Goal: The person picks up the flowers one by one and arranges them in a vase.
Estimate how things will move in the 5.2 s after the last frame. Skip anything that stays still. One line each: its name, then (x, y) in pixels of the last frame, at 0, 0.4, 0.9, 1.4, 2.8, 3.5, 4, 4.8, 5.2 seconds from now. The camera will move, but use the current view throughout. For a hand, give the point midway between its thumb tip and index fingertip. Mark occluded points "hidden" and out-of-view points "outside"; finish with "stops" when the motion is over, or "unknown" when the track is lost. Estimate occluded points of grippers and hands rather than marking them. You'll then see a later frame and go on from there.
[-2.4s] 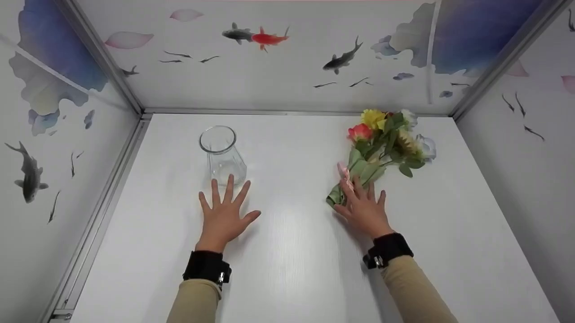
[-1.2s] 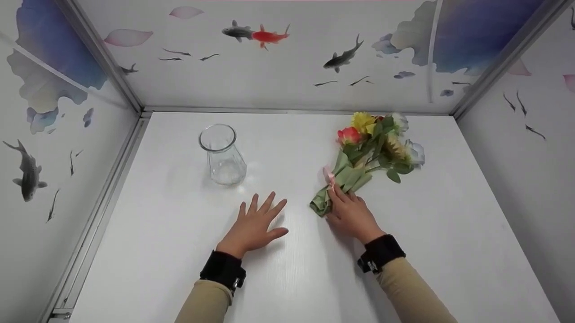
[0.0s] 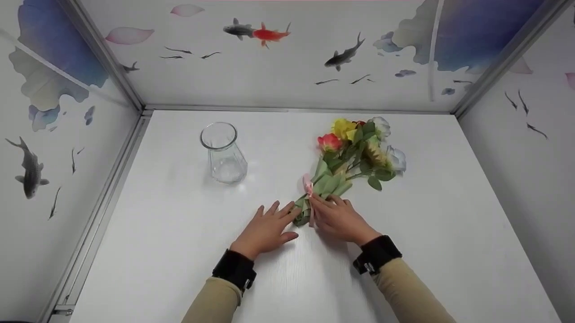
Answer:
bouquet of artificial flowers: (350, 162) (348, 165) (345, 165) (341, 164) (334, 164) stops
pink ribbon: (309, 195) (305, 197) (304, 199) (302, 201) (300, 203) (300, 203) (301, 206) (300, 203) (298, 202)
left hand: (303, 223) (304, 226) (302, 228) (302, 230) (293, 211) (297, 196) (303, 198) (297, 202) (291, 203)
right hand: (316, 209) (314, 210) (313, 214) (311, 215) (320, 207) (309, 223) (306, 217) (310, 222) (314, 222)

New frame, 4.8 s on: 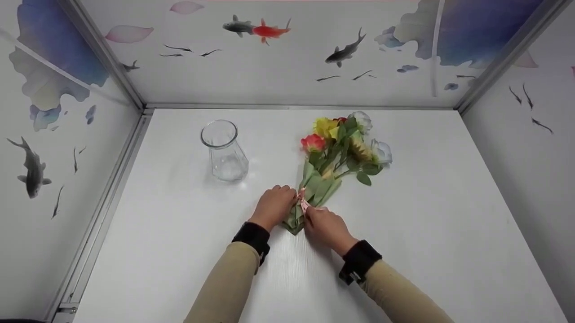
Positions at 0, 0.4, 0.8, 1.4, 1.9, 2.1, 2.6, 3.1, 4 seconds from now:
left hand: (299, 200) (293, 200) (289, 199) (285, 198) (283, 199) (283, 199) (282, 200) (278, 201) (268, 200)
right hand: (312, 220) (316, 219) (321, 214) (323, 209) (326, 210) (327, 209) (328, 207) (330, 206) (335, 207)

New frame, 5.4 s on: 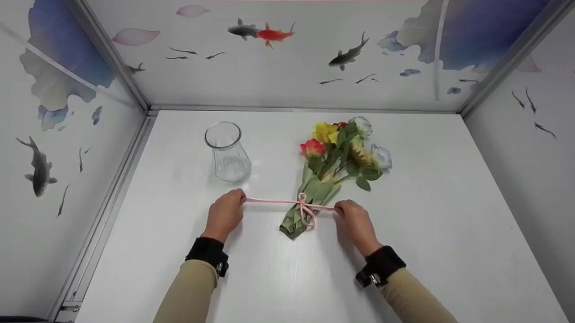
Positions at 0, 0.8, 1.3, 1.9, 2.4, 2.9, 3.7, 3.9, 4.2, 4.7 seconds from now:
left hand: (250, 201) (244, 199) (241, 198) (234, 197) (228, 196) (222, 196) (214, 196) (211, 196) (207, 196) (202, 196)
right hand: (339, 210) (343, 209) (345, 209) (348, 209) (351, 208) (352, 208) (356, 207) stops

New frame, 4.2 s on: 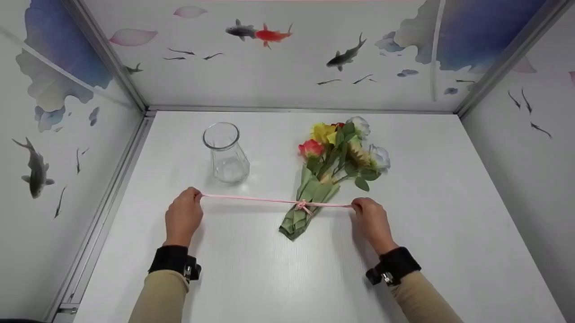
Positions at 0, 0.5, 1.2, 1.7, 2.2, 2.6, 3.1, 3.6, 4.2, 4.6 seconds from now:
left hand: (206, 197) (201, 197) (190, 195) (199, 187) (209, 185) (234, 190) (266, 204) (288, 219) (300, 231) (301, 232)
right hand: (357, 206) (358, 206) (361, 206) (362, 206) (363, 205) (364, 204) (366, 204) (366, 208) (366, 222) (364, 226)

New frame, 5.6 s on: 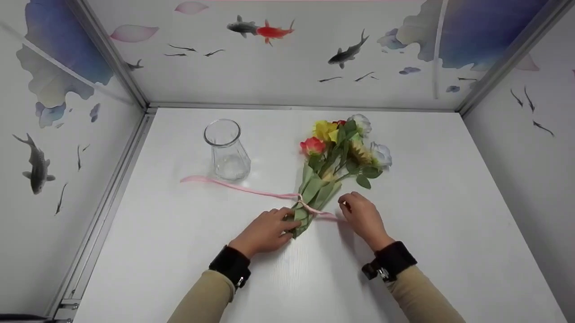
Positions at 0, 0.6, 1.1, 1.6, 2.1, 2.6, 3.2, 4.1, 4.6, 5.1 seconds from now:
right hand: (344, 205) (316, 209) (313, 212) (312, 210) (311, 211) (312, 213) (317, 212) (313, 211) stops

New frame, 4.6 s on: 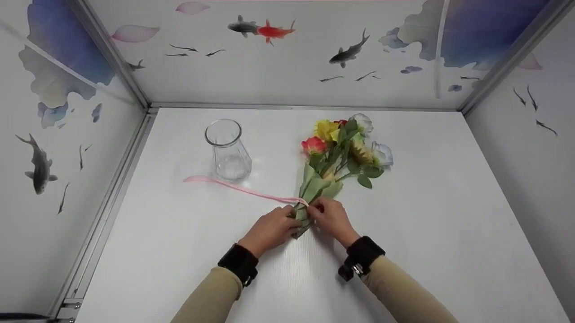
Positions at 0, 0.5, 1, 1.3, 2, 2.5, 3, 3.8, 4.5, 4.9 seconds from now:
right hand: (315, 210) (314, 214) (316, 210) (316, 209) (317, 214) (320, 217) (322, 214) (328, 210) (331, 210) (332, 217)

